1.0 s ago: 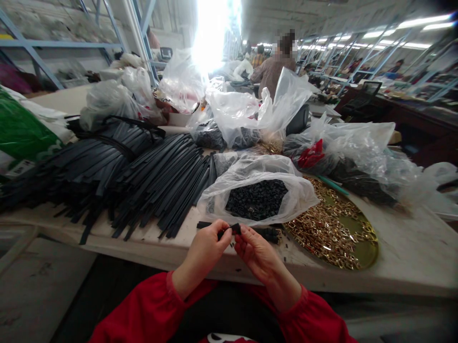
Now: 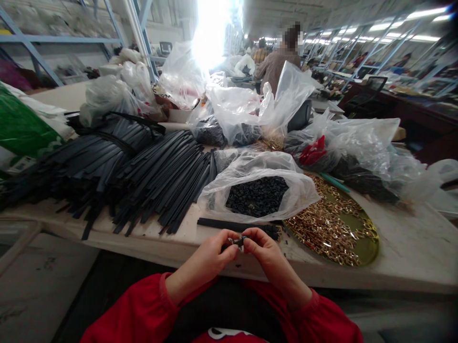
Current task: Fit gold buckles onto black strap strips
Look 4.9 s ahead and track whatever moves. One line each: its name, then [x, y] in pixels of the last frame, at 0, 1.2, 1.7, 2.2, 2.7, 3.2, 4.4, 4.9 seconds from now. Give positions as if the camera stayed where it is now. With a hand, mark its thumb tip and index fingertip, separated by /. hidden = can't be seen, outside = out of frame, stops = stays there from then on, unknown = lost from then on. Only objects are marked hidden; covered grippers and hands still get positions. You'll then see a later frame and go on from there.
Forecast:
black strap strip: [228, 245] [233, 249] [235, 259] [238, 270] [239, 276] [226, 260] [232, 232] [239, 226]
gold buckle: [240, 243] [251, 244] [242, 252] hidden hidden hidden hidden hidden
left hand: [235, 248]/[241, 245] [238, 251]/[239, 250] [242, 259]/[241, 259] [241, 274]/[240, 269] [239, 278]/[240, 287] [248, 264]/[244, 275] [191, 191]/[186, 186] [213, 257]/[217, 255]
right hand: [244, 243]/[244, 238] [242, 241]/[247, 238] [242, 250]/[247, 255] [251, 264]/[248, 269] [251, 279]/[247, 281] [257, 262]/[251, 261] [266, 232]/[265, 225] [261, 211]/[258, 214]

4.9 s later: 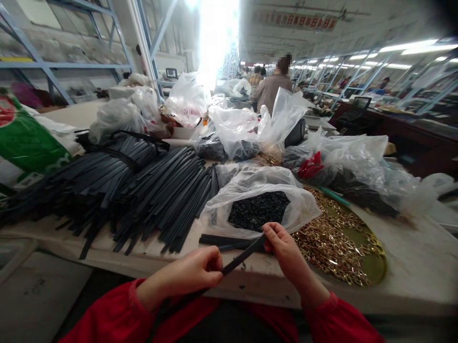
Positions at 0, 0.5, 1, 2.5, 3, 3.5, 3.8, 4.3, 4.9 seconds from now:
black strap strip: [218, 274] [226, 261] [228, 266] [220, 285] [236, 295] [230, 297] [235, 291] [232, 267] [232, 267]
small black keeper loop: hidden hidden hidden [264, 284] [258, 287] [267, 270] [266, 268] [262, 254] [254, 257]
left hand: [219, 277]/[223, 275] [241, 240]/[242, 248] [244, 246]/[246, 252] [189, 283]/[192, 277] [245, 292]/[245, 305] [245, 288]/[256, 282] [247, 280]/[257, 277] [244, 267]/[255, 257] [240, 264]/[247, 267]
right hand: [265, 227]/[262, 230] [256, 220]/[255, 220] [265, 216]/[261, 212] [268, 285]/[263, 282] [262, 285]/[258, 279] [270, 268]/[266, 261] [267, 266]/[263, 263] [265, 252]/[262, 247] [255, 255]/[250, 250]

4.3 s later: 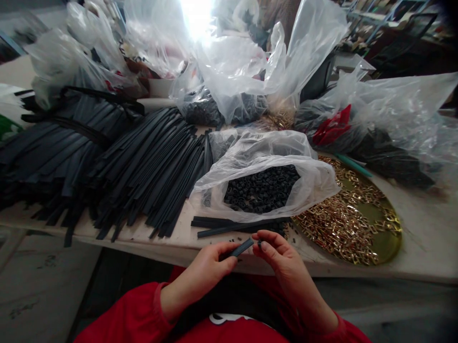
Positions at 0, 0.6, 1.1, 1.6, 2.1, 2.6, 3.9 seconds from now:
black strap strip: [223, 260] [224, 259] [228, 274] [230, 285] [234, 273] [233, 253] [222, 261]
small black keeper loop: [260, 244] [249, 249] [242, 271] [242, 281] [240, 267] hidden [224, 258]
left hand: [238, 261]/[251, 247] [233, 257]/[241, 257] [237, 274]/[243, 281] [236, 283]/[237, 296] [241, 277]/[238, 287] [250, 250]/[248, 254] [243, 258]/[238, 266]
right hand: [263, 243]/[261, 234] [251, 248]/[246, 238] [245, 276]/[240, 262] [245, 279]/[238, 271] [244, 275]/[245, 267] [309, 214]/[308, 214] [250, 260]/[250, 266]

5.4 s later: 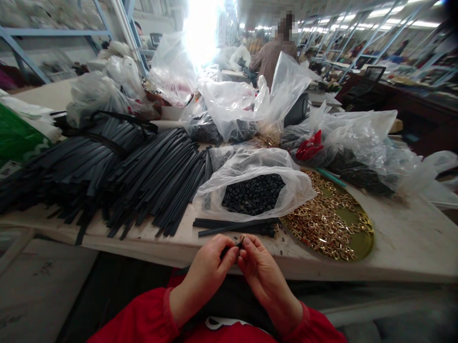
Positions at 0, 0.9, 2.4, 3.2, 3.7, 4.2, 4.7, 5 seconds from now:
black strap strip: [220, 254] [222, 252] [228, 250] [222, 254] [222, 253] [229, 238] [222, 229] [220, 222]
gold buckle: [241, 239] [245, 234] [237, 244] [232, 247] [232, 245] [230, 234] [227, 223] [226, 217]
left hand: [234, 249]/[234, 253] [237, 248]/[236, 252] [242, 249]/[232, 252] [233, 249]/[231, 258] [233, 249]/[230, 257] [235, 237]/[239, 232] [232, 224]/[234, 230] [234, 218]/[233, 220]
right hand: [246, 241]/[246, 239] [249, 234]/[249, 232] [241, 240]/[241, 247] [236, 251]/[237, 251] [236, 248]/[240, 252] [247, 230]/[244, 232] [254, 199]/[254, 201] [239, 217]/[244, 219]

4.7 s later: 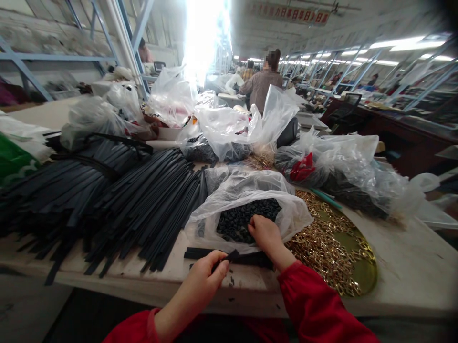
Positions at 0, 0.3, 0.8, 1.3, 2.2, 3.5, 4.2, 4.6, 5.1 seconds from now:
black strap strip: [216, 267] [214, 259] [210, 274] [202, 288] [207, 272] [206, 289] [198, 306] [220, 290] [225, 293]
gold buckle: [222, 260] [221, 252] [215, 266] hidden hidden [219, 281] [235, 298] [243, 277] [235, 286]
small black keeper loop: hidden [235, 249] [228, 270] [235, 266] [230, 258] [229, 285] [228, 300] [230, 290] [231, 292]
left hand: [228, 261]/[230, 267] [230, 255]/[228, 255] [224, 269]/[226, 268] [222, 278]/[226, 279] [219, 267]/[222, 278] [221, 284]/[218, 277] [225, 301]/[224, 296] [228, 296]/[232, 287] [231, 298]/[236, 290]
right hand: [251, 226]/[251, 227] [235, 253]/[240, 255] [229, 273]/[232, 278] [232, 272]/[231, 281] [234, 261]/[230, 250] [251, 278]/[231, 283] [232, 307]/[238, 303] [233, 280]/[237, 277] [235, 285]/[239, 290]

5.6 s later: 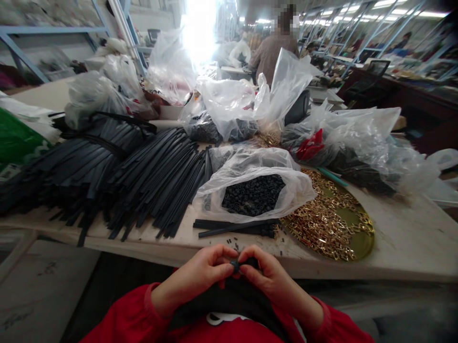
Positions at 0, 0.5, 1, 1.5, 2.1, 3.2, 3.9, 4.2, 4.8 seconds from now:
black strap strip: [230, 266] [231, 272] [221, 278] [221, 275] [228, 271] [239, 273] [221, 296] [216, 301] [221, 298]
small black keeper loop: [235, 265] [234, 267] [233, 269] [232, 271] [233, 267] [244, 272] [249, 280] [245, 281] [243, 282]
left hand: [237, 270]/[242, 261] [231, 273]/[241, 255] [229, 287]/[249, 257] [227, 272]/[235, 271] [230, 272]/[226, 288] [241, 278]/[237, 294] [249, 280]/[244, 289] [245, 276]/[241, 286] [241, 278]/[239, 294]
right hand: [241, 266]/[240, 265] [242, 273]/[238, 278] [237, 277]/[237, 274] [238, 274]/[238, 274] [241, 268]/[238, 268] [251, 276]/[244, 269] [256, 271]/[246, 266] [252, 275]/[244, 267] [248, 279]/[240, 268]

